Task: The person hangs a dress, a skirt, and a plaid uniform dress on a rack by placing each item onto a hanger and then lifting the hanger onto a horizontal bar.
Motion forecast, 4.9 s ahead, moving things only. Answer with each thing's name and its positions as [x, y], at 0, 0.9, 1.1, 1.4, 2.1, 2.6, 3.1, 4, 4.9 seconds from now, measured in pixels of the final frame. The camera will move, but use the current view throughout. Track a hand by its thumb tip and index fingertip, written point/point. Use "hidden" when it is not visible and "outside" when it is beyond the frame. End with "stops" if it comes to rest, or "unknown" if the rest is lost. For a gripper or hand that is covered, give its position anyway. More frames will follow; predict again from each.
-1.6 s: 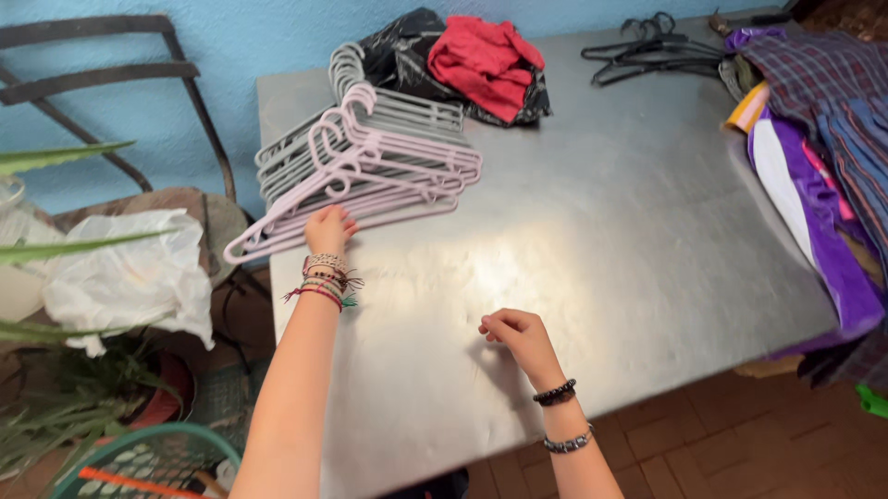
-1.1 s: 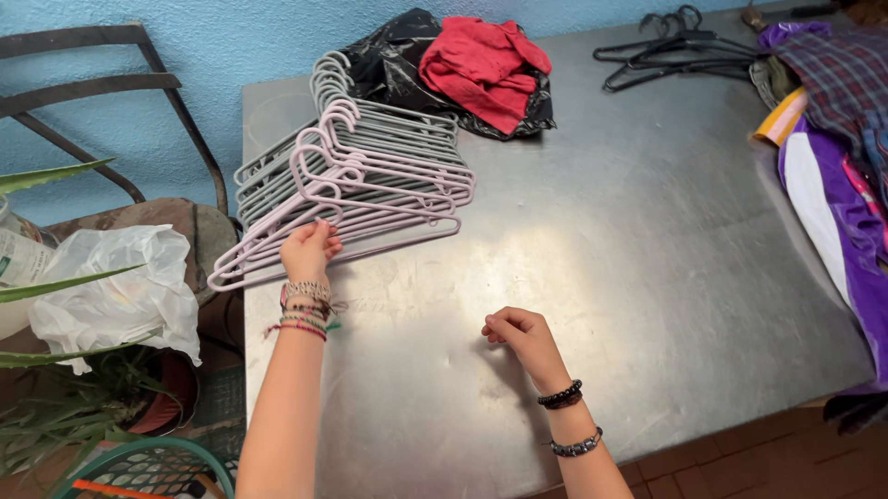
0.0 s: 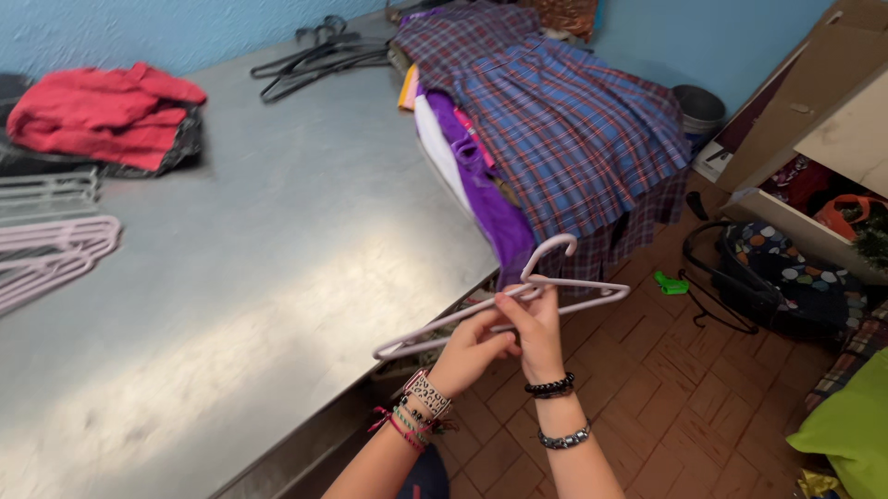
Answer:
pink plastic hanger: [511, 310] [655, 138] [640, 90] [622, 24] outside outside outside [539, 32] [543, 16]
blue plaid pleated skirt: [576, 136] [576, 136] [576, 136] [576, 136] [572, 115] [570, 110] [586, 94] [585, 101] [613, 79]
left hand: [518, 338]/[524, 311] [488, 132]/[491, 130] [476, 119]/[475, 118] [460, 90]/[442, 76] [494, 75]/[491, 72] [495, 72]/[491, 68] [484, 54]/[478, 49] [469, 59]/[460, 57] [491, 52]/[476, 58]
right hand: [496, 298]/[526, 279] [680, 111]/[659, 109] [685, 67]/[646, 73] [651, 11]/[623, 22] outside outside outside [533, 4]/[535, 22] outside

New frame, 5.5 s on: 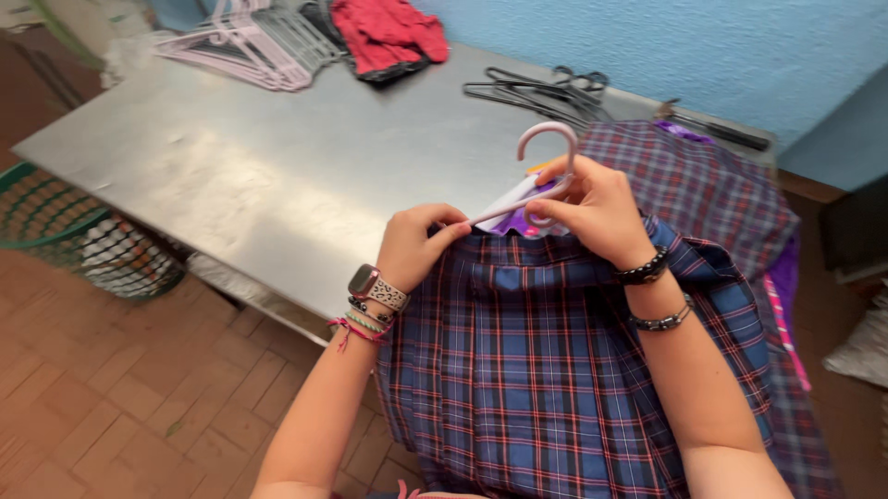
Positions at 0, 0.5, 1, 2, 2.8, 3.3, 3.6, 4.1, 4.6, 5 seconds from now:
pink plastic hanger: [531, 222] [271, 293] [2, 387] outside outside outside outside outside outside outside
blue plaid pleated skirt: [555, 367] [352, 395] [28, 416] outside outside outside outside outside outside outside
left hand: [470, 224]/[468, 220] [260, 284]/[262, 288] outside outside outside outside outside outside outside outside
right hand: [527, 208]/[535, 180] [251, 282]/[249, 261] [122, 359]/[143, 345] outside outside outside outside outside outside outside

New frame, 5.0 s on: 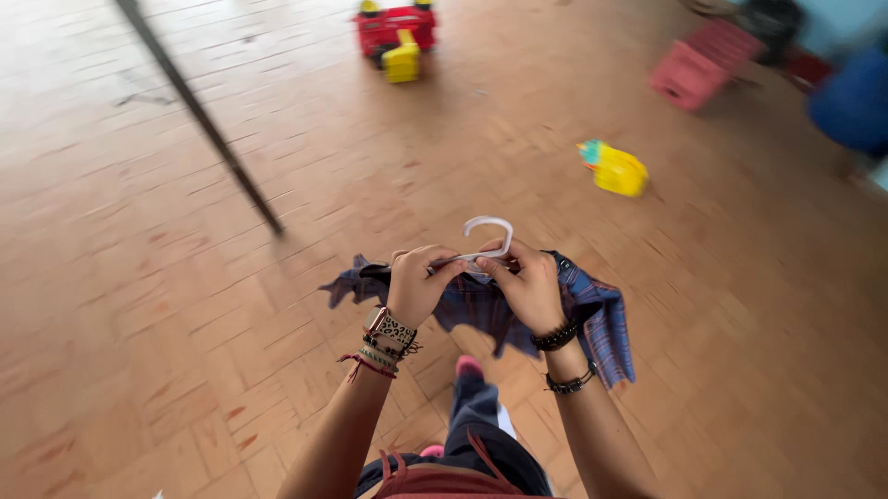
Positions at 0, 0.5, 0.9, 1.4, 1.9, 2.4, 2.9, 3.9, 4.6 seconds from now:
pink plastic hanger: [477, 268] [362, 130] [270, 122] [92, 83] outside outside outside outside outside
blue plaid pleated skirt: [483, 305] [371, 188] [302, 151] [137, 126] outside outside outside outside outside
left hand: [466, 260]/[461, 261] [350, 129]/[344, 131] [263, 129]/[257, 132] [82, 89]/[75, 92] outside outside outside outside outside
right hand: [476, 259]/[483, 251] [362, 124]/[364, 118] [260, 106]/[261, 100] [73, 63]/[72, 56] outside outside outside outside outside

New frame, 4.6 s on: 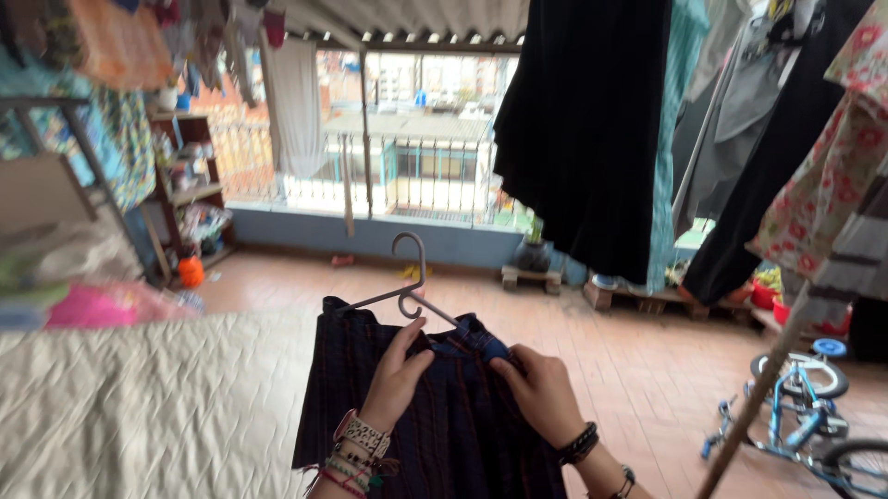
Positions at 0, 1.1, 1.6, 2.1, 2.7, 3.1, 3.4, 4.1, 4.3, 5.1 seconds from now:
pink plastic hanger: [409, 313] outside outside outside outside outside outside hidden hidden hidden
blue plaid pleated skirt: [437, 416] [516, 88] [543, 58] [545, 48] [553, 53] [543, 51] [540, 52] [533, 103] [533, 103] hidden
left hand: [429, 351]/[424, 319] [533, 66]/[538, 25] [547, 22]/outside [549, 8]/outside [549, 27]/outside [545, 63]/[551, 27] [547, 108]/[554, 70] [562, 230]/[583, 204] [585, 287]/[606, 271] outside
right hand: [495, 362]/[507, 370] outside outside outside outside [593, 5]/outside [596, 76]/[608, 54] [597, 236]/[597, 228] [600, 309]/[598, 301] outside

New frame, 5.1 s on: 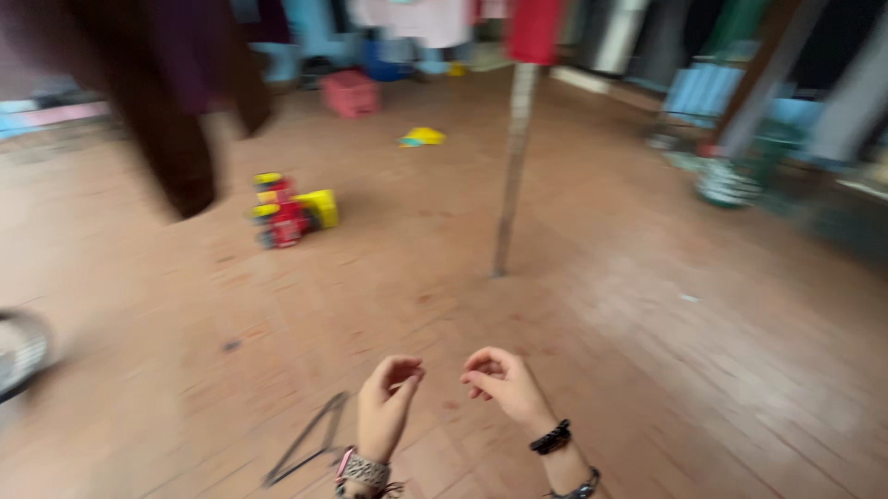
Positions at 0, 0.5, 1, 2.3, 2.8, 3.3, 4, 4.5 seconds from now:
left hand: [418, 376]/[421, 366] [559, 304]/[562, 299] [594, 223]/[601, 220] [607, 129]/[612, 127] [591, 88]/[594, 87] [593, 80]/[595, 81] [649, 62]/[652, 62] [702, 60]/[705, 62]
right hand: [465, 375]/[468, 370] [596, 327]/[602, 325] [614, 225]/[623, 225] [638, 136]/[640, 127] [614, 101]/[614, 93] [616, 87]/[615, 80] [661, 72]/[663, 67] [714, 68]/[713, 65]

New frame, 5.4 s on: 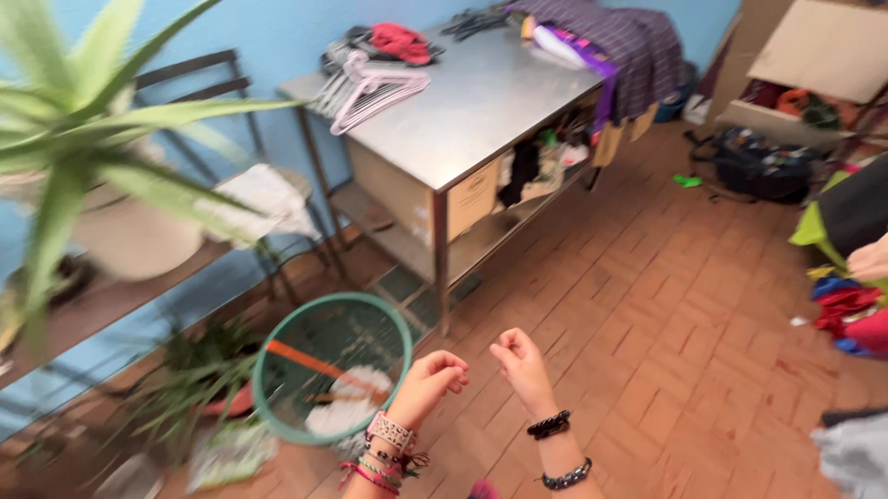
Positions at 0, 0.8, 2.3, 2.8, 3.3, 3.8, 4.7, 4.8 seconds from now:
pink plastic hanger: [377, 97] [377, 97] [409, 92] [584, 53] [634, 53] [636, 22] [625, 10] [622, 0]
left hand: [459, 373]/[466, 371] [517, 215]/[521, 217] [395, 93]/[396, 88] [573, 85]/[569, 80] [629, 73]/[627, 67] [604, 38]/[602, 38] [518, 25]/[509, 30] [516, 25]/[505, 27]
right hand: [493, 347]/[506, 351] [541, 229]/[550, 233] [500, 105]/[508, 107] [583, 61]/[581, 61] [628, 65]/[621, 69] [642, 29]/[636, 32] outside/[620, 4] outside

